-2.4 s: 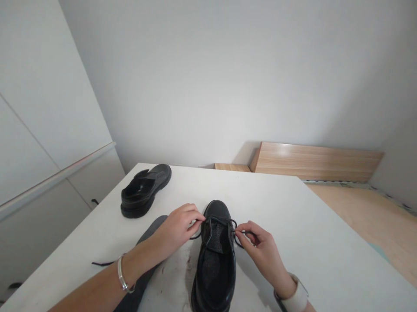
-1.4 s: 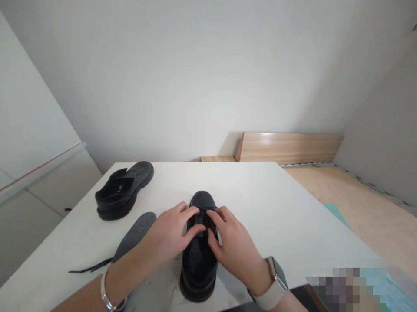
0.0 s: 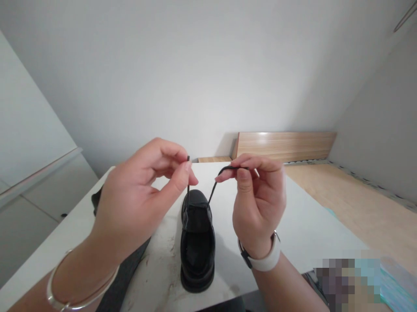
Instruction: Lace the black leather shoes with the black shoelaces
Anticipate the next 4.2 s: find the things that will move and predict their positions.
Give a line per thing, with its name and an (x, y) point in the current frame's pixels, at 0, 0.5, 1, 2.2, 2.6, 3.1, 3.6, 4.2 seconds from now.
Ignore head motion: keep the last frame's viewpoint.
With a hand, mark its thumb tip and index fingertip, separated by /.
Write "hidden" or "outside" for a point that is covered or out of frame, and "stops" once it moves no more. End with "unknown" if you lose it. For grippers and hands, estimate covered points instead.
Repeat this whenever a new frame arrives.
black shoelace: (206, 205) (202, 203) (195, 203) (197, 208) stops
left hand: (190, 165)/(188, 165) (206, 173)/(209, 178) (191, 179)/(195, 168) (182, 219)/(185, 223) (182, 218)/(185, 223) (183, 216)/(186, 219) (184, 213)/(187, 216) (181, 223)/(192, 217)
right hand: (242, 169)/(244, 169) (212, 177)/(212, 168) (227, 169)/(226, 169) (217, 219)/(213, 221) (218, 219)/(213, 223) (215, 215)/(209, 218) (213, 214)/(203, 218) (212, 226)/(199, 222)

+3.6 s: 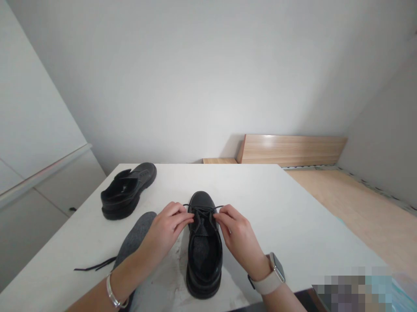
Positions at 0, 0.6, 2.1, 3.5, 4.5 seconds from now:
black shoelace: (203, 211) (203, 211) (216, 212) (207, 217) (204, 217)
left hand: (192, 216)/(194, 219) (189, 226)/(199, 220) (213, 200)/(218, 199) (185, 222)/(197, 222) (192, 227)/(198, 225)
right hand: (221, 219)/(211, 221) (220, 231)/(206, 226) (217, 204)/(225, 197) (226, 223)/(224, 225) (218, 226)/(210, 231)

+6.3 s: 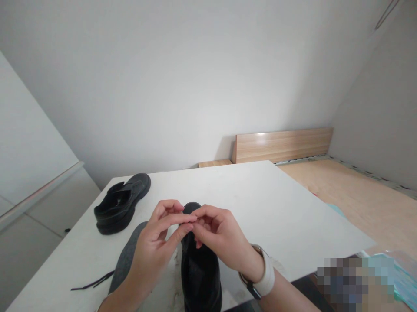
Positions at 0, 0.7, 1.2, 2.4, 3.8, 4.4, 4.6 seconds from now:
black shoelace: (194, 225) (208, 226) (196, 225) (201, 224) (199, 227) (197, 229) (197, 232)
left hand: (190, 222)/(194, 217) (206, 228)/(206, 238) (188, 240)/(202, 239) (205, 234)/(207, 238) (199, 233)/(204, 238) (187, 236)/(196, 240) (183, 242)/(191, 249)
right hand: (186, 226)/(187, 223) (195, 215)/(188, 217) (199, 230)/(192, 231) (208, 238)/(203, 239) (204, 227)/(196, 229) (206, 233)/(201, 234) (212, 235)/(207, 234)

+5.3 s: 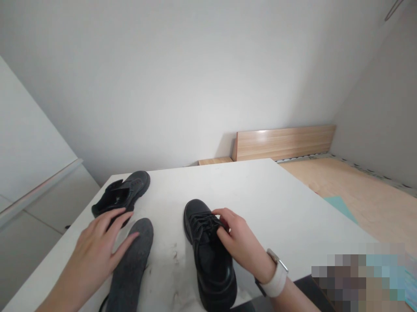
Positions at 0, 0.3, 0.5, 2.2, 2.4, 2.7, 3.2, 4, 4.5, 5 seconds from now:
black leather shoe: (208, 252) (239, 209) (252, 207) (256, 205) stops
black leather shoe: (121, 196) (121, 196) (124, 197) (209, 237) (209, 239) (208, 239) (208, 239) (208, 239) (211, 247) (208, 246)
black shoelace: (205, 225) (240, 194) (253, 192) stops
gray felt insole: (131, 266) (131, 266) (131, 266) hidden hidden hidden (212, 239) (211, 234) (220, 228) (237, 245)
left hand: (137, 232)/(135, 214) (121, 212)/(118, 200) (124, 207)/(121, 203) unknown
right hand: (223, 228)/(211, 215) (253, 201)/(245, 190) (265, 195)/(259, 188) (220, 257)/(211, 257) (220, 256)/(212, 258) (221, 255)/(211, 244) (216, 240)/(204, 228) (228, 261)/(225, 267) (231, 247)/(230, 257) (255, 263)/(263, 280)

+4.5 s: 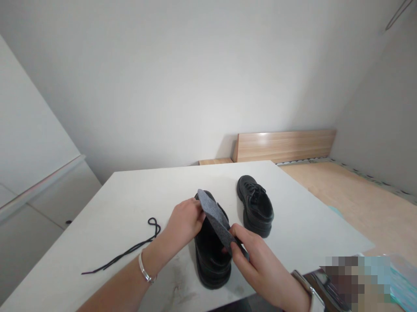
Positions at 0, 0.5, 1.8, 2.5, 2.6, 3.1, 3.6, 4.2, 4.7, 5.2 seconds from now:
black leather shoe: (210, 244) (209, 242) (210, 243) (210, 242) (211, 242) (209, 240) (199, 237) (202, 243) stops
black shoelace: (137, 247) (137, 247) (137, 247) (137, 247) (137, 247) (137, 247) (143, 250) (166, 268) (167, 257) (165, 209)
gray felt insole: (220, 224) (237, 240) (211, 249) (205, 248) (204, 248) (200, 247) stops
left hand: (201, 211)/(205, 213) (199, 199)/(205, 201) (200, 201)/(208, 200) (201, 200)/(209, 200) (202, 200)/(211, 200) (125, 252)/(127, 245) (138, 246)/(137, 247) (168, 243)/(169, 241) unknown
right hand: (231, 243)/(229, 253) (254, 258)/(260, 274) (216, 258)/(208, 237) (211, 238)/(210, 244) (213, 240)/(211, 245) (201, 268)/(198, 240) (188, 266)/(180, 249) (165, 253)/(172, 246) (289, 164)/(297, 170) (270, 164)/(263, 167)

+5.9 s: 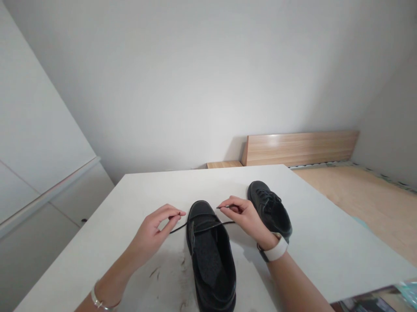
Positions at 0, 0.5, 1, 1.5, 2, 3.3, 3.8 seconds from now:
black shoelace: (202, 227) (202, 226) (203, 225) (204, 227) (204, 233) (184, 235) (183, 231)
left hand: (180, 215)/(186, 217) (185, 227)/(188, 233) (190, 225)/(194, 227) (195, 225)/(200, 228) (191, 225)/(193, 232) (199, 199)/(197, 197) (193, 212)/(193, 206)
right hand: (220, 208)/(218, 209) (220, 217)/(220, 221) (222, 217)/(214, 222) (229, 221)/(211, 205) (215, 216)/(211, 222) (200, 207)/(198, 196) (204, 213)/(196, 206)

